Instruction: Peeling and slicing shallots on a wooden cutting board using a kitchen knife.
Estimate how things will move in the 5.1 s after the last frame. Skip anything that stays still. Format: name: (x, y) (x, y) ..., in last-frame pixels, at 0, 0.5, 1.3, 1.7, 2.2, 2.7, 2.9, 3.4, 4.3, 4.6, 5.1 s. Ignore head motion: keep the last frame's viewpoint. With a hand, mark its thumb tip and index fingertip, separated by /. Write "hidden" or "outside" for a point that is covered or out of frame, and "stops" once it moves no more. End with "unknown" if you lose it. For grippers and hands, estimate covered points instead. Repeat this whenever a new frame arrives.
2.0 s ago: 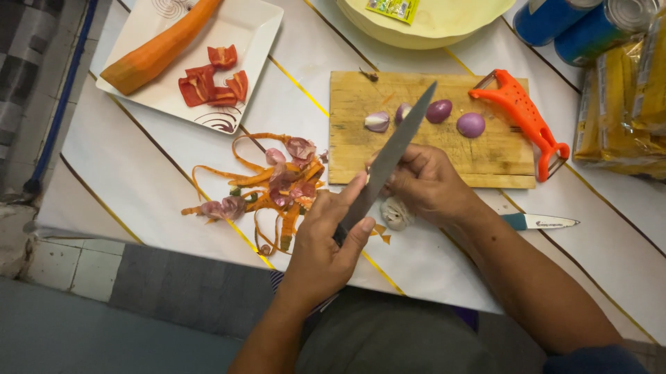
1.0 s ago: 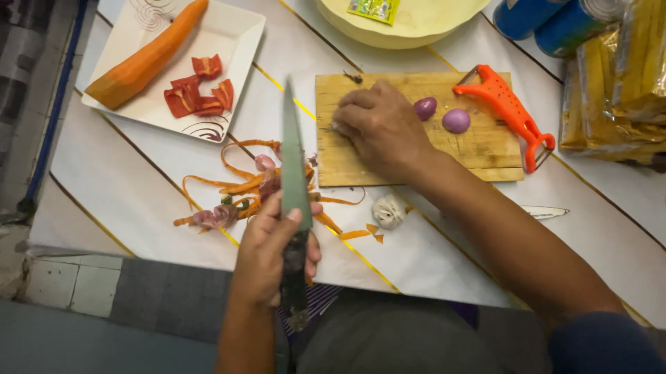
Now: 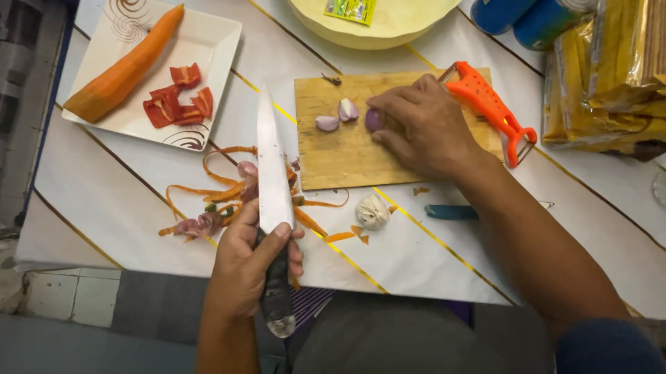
large kitchen knife with black handle: (275, 203) (292, 181) (325, 172) (322, 177) (312, 174) (266, 220) (163, 251) (261, 198) (339, 168) (351, 171) (354, 176)
peeled purple shallot with white end: (375, 119) (368, 139) (361, 133) (362, 131) (359, 144) (359, 144) (359, 144) (364, 126) (369, 131) stops
left hand: (288, 225)/(287, 206) (308, 217)/(290, 170) (319, 206)/(320, 195) (319, 206)/(319, 201) (318, 225)/(319, 232) (271, 269)/(281, 290) (186, 274)/(192, 280) (274, 251)/(277, 256) (340, 208)/(337, 188) (343, 212)/(342, 193) (347, 216)/(346, 201)
right hand: (375, 134)/(369, 103) (371, 156)/(373, 121) (369, 147)/(366, 122) (366, 145)/(364, 120) (345, 205)/(330, 165) (274, 168)/(280, 181) (289, 211)/(267, 225) (364, 150)/(356, 137) (373, 143)/(375, 129) (373, 145)/(376, 131) (370, 145)/(374, 136)

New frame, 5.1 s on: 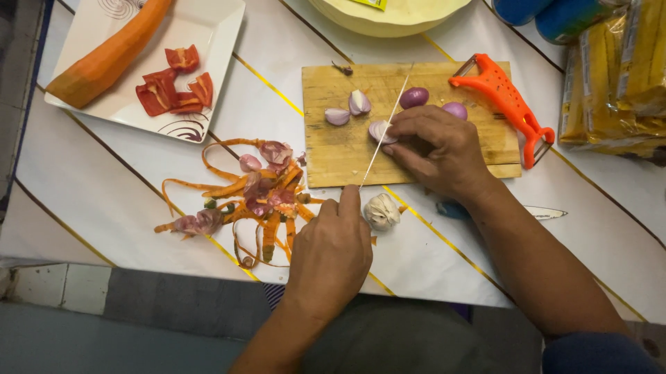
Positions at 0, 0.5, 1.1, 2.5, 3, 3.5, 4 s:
large kitchen knife with black handle: (365, 177) (370, 178) (366, 183) (366, 181) (367, 179) (352, 179) (333, 174)
peeled purple shallot with white end: (382, 132) (381, 134) (382, 136) (381, 133) (379, 128) (366, 122) (355, 113)
left hand: (356, 219)/(355, 203) (360, 223)/(354, 200) (363, 225)/(353, 209) (350, 225)/(353, 217) (355, 215)/(359, 209) (344, 205)/(339, 203) (330, 198)/(327, 201)
right hand: (383, 144)/(389, 135) (379, 146)/(389, 140) (384, 147)/(396, 136) (386, 144)/(392, 133) (385, 142)/(386, 133) (388, 129)/(391, 119) (389, 123)/(390, 101)

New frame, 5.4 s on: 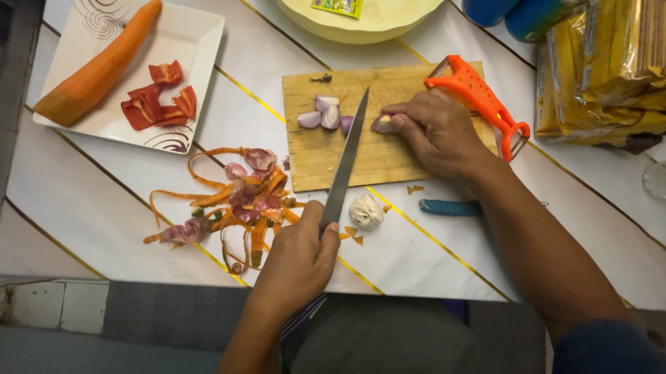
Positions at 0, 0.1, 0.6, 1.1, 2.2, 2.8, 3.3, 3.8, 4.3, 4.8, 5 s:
large kitchen knife with black handle: (337, 192) (340, 188) (344, 181) (357, 176) (354, 165) (364, 176) (359, 193) (361, 194) (357, 189) (341, 183) (328, 185)
dark purple shallot: (384, 125) (384, 124) (386, 129) (385, 129) (385, 131) (354, 170) (344, 180) (340, 182) (337, 182) (346, 185) (350, 186)
left hand: (334, 227)/(322, 236) (337, 225)/(322, 234) (343, 214)/(331, 221) (352, 206)/(348, 211) (350, 198)/(344, 188) (352, 240)/(336, 191) (347, 248)/(326, 205) (350, 246)/(331, 199) (345, 240)/(325, 198) (336, 231)/(310, 191) (329, 237)/(298, 191)
right hand: (394, 119)/(383, 110) (397, 117)/(384, 108) (385, 140)/(386, 105) (389, 137)/(391, 117) (384, 138)/(386, 124) (368, 184)/(365, 155) (354, 192)/(342, 168) (354, 192)/(336, 170) (349, 192)/(335, 173) (349, 201)/(331, 175) (353, 194)/(340, 174)

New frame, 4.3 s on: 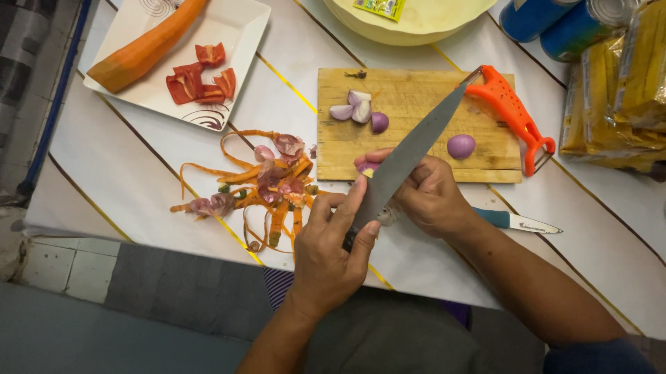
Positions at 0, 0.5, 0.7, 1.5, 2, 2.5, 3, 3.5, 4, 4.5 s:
large kitchen knife with black handle: (391, 175) (377, 167) (365, 167) (390, 176) (387, 175) (388, 176) (373, 166) (326, 162) (353, 171) (363, 170)
dark purple shallot: (369, 168) (378, 172) (381, 174) (372, 163) (369, 164) (369, 167) (375, 164) (381, 162) (405, 142) (401, 138)
left hand: (374, 222)/(360, 180) (366, 213)/(347, 171) (359, 218)/(335, 170) (373, 226)/(361, 183) (372, 226)/(360, 183) (371, 226)/(360, 183) (366, 214)/(338, 164) (325, 199)/(323, 164) (352, 204)/(356, 178) (356, 198)/(357, 173)
right hand: (381, 179)/(368, 160) (381, 187)/(364, 162) (384, 181)/(373, 162) (388, 170)/(371, 153) (387, 169)/(370, 155) (384, 174)/(368, 158) (382, 182)/(366, 162) (397, 159)/(377, 142) (416, 141)/(406, 125) (405, 149)/(396, 127)

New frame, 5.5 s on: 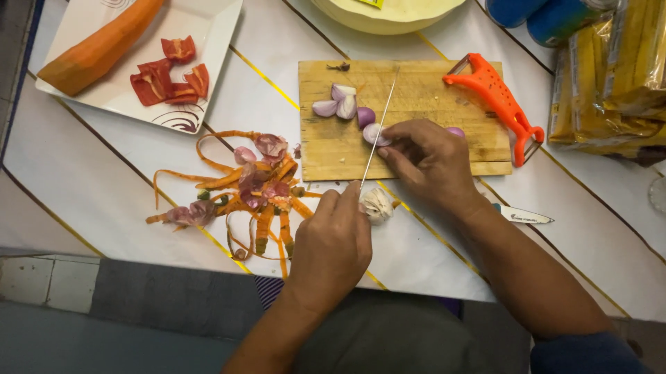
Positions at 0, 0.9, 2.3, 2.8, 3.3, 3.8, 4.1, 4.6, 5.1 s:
large kitchen knife with black handle: (364, 179) (366, 182) (367, 182) (368, 179) (367, 181) (366, 176) (368, 174) (371, 162) (346, 152)
dark purple shallot: (376, 134) (376, 137) (377, 137) (376, 137) (374, 137) (373, 134) (374, 132) (383, 136) (389, 113)
left hand: (357, 205)/(357, 182) (362, 216)/(358, 186) (361, 217)/(359, 187) (361, 218)/(360, 188) (361, 218)/(354, 182) (352, 225)/(351, 181) (351, 222)/(353, 179) (358, 198)/(360, 184) (341, 165)/(344, 150)
right hand: (380, 148)/(380, 136) (379, 153)/(389, 137) (378, 154)/(386, 137) (378, 154)/(386, 137) (377, 152)/(385, 134) (377, 148)/(382, 132) (377, 147)/(381, 130) (378, 144)/(379, 127) (419, 112)/(419, 87)

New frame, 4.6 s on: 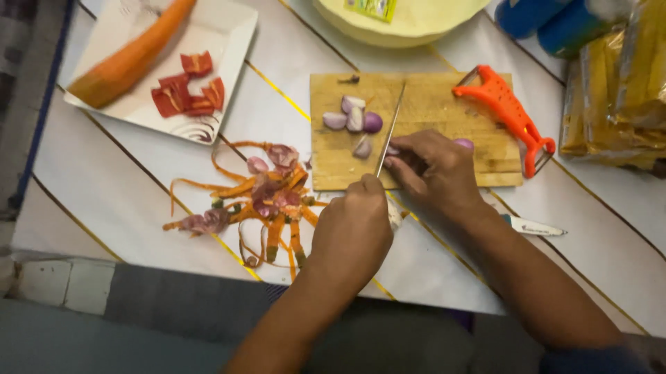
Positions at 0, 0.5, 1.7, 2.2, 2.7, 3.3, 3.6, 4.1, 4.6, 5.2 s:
large kitchen knife with black handle: (379, 175) (354, 166) (384, 180) (398, 177) (395, 170) (394, 174) (389, 173) (390, 169) (391, 171) (397, 173)
dark purple shallot: (390, 151) (394, 130) stops
round light purple shallot: (463, 144) hidden (450, 128) (447, 126) (445, 132) (424, 151) (426, 155) (422, 147) (413, 144) (411, 143)
left hand: (366, 210)/(368, 197) (349, 179)/(352, 164) (377, 206)/(382, 187) (389, 206)/(396, 185) (387, 196)/(396, 181) (387, 198)/(391, 181) (383, 199)/(385, 181) (383, 196)/(385, 178) (383, 202)/(383, 181) (384, 212)/(384, 188)
right hand: (386, 158)/(386, 141) (426, 127)/(424, 104) (467, 107)/(448, 101) (447, 145)/(448, 112) (456, 145)/(451, 121) (411, 164)/(420, 133) (409, 173)/(424, 142) (420, 159)/(421, 139) (417, 151)/(419, 142) (413, 159)/(421, 150)

